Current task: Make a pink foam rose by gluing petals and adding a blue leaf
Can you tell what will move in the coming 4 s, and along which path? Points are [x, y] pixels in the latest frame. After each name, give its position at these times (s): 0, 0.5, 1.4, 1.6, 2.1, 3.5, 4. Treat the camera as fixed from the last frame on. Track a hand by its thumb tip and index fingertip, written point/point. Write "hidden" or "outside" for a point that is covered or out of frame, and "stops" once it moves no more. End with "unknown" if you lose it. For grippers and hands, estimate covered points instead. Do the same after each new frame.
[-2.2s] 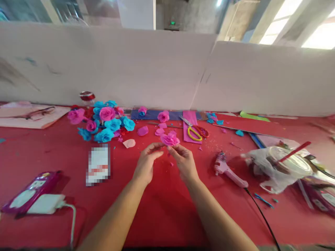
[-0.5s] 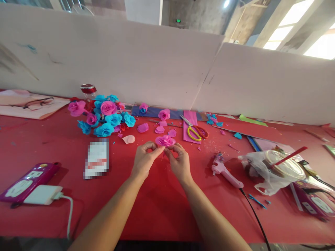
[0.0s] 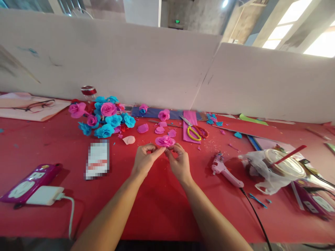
pink foam rose on a stem: [165, 142] [169, 138] [155, 142] [158, 138] [163, 136] [164, 145] [146, 131]
left hand: [164, 147]/[155, 157] [167, 150]/[167, 148] [155, 145]/[155, 146] [160, 144]/[160, 144] [166, 148]/[164, 148] [164, 152]/[162, 156] [156, 140]/[155, 140]
right hand: [166, 149]/[166, 151] [169, 146]/[166, 148] [182, 147]/[179, 142] [177, 144]/[173, 142] [166, 147]/[165, 143] [170, 149]/[166, 153] [177, 145]/[173, 144]

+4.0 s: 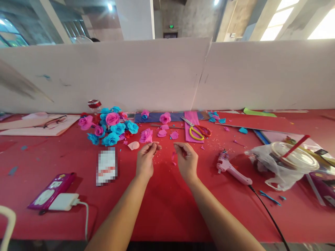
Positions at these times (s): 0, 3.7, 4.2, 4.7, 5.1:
pink foam rose on a stem: [147, 136] [156, 143] [156, 155] [171, 151] [169, 152]
left hand: [157, 144]/[157, 144] [172, 154]/[171, 153] [171, 158]/[172, 158] [172, 157]/[170, 148] [164, 153]/[165, 151]

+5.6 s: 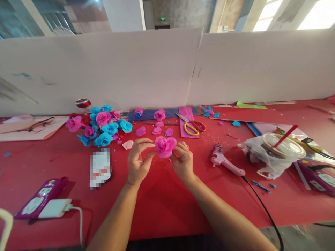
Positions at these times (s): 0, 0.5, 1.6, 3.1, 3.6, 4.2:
pink foam rose on a stem: [165, 146] [163, 148] [163, 148] [156, 145] [159, 148] [160, 150]
left hand: [155, 150]/[155, 146] [155, 152]/[159, 152] [158, 151]/[159, 156] [156, 149]/[157, 149] [160, 152]/[161, 148] [160, 153]/[161, 148]
right hand: [169, 149]/[169, 159] [168, 150]/[170, 161] [168, 149]/[168, 157] [176, 147]/[170, 143] [173, 152]/[169, 150] [170, 152]/[166, 152]

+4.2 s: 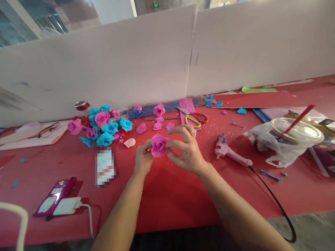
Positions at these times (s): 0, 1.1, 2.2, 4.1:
pink foam rose on a stem: [159, 146] [158, 146] [133, 134] [124, 134]
left hand: [160, 148]/[161, 143] [159, 148]/[160, 144] [137, 137]/[137, 138] [126, 138]/[132, 140]
right hand: [169, 147]/[165, 148] [168, 150]/[163, 150] [166, 147]/[164, 148] [141, 130]/[143, 131]

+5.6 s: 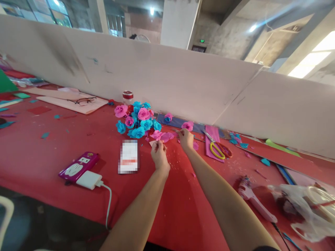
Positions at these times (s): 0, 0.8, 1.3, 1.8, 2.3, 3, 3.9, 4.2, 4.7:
pink foam rose on a stem: [157, 136] [175, 141] [176, 141] [176, 142] [182, 146] [189, 153] stops
pink foam petal: [166, 137] [186, 160] [187, 160] [186, 161] [193, 165] [198, 173] [193, 172] stops
pink hot glue gun: [253, 199] [253, 199] [253, 199] [253, 199] [253, 199] [252, 194] [220, 187] [219, 186] [221, 183]
left hand: [162, 139]/[164, 143] [189, 156]/[187, 154] [190, 156]/[186, 154] [190, 156]/[185, 156] [194, 161]/[189, 159] [199, 170]/[194, 167] [190, 169]/[189, 169] [192, 169]/[190, 170] [190, 172]/[189, 169]
right hand: [179, 132]/[178, 132] [196, 168]/[195, 163] [199, 176]/[195, 172] [198, 174]/[194, 171] [218, 157]/[214, 153] [256, 203]/[251, 188] [221, 192]/[225, 203] [218, 191]/[225, 203] [220, 189]/[225, 200]

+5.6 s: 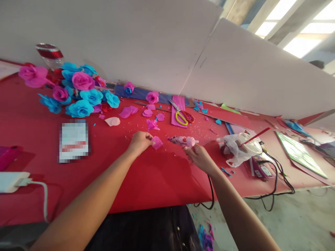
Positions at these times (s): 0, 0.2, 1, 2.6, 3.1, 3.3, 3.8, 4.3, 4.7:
pink foam rose on a stem: [152, 125] [151, 123] [150, 116] [150, 125] [149, 127] [151, 127] [152, 126] [147, 116] [146, 113]
pink foam petal: [157, 142] [158, 140] [168, 127] [172, 123] [169, 124] [169, 123] [169, 124] [173, 119] [171, 121]
pink hot glue gun: [186, 142] [199, 139] [206, 143] stops
left hand: [154, 143]/[154, 141] [156, 140]/[155, 138] [155, 128]/[152, 127] [157, 130]/[155, 130] [158, 131]/[156, 126] [159, 131]/[157, 125] [158, 131]/[157, 126] [156, 127]/[154, 127] [157, 128]/[154, 130]
right hand: [184, 146]/[188, 153] [201, 145]/[201, 142] [171, 126]/[168, 128] [179, 122]/[176, 124] [174, 125]/[171, 127] [174, 124]/[170, 126] [174, 124]/[170, 127] [180, 120]/[176, 123] [177, 121]/[175, 125]

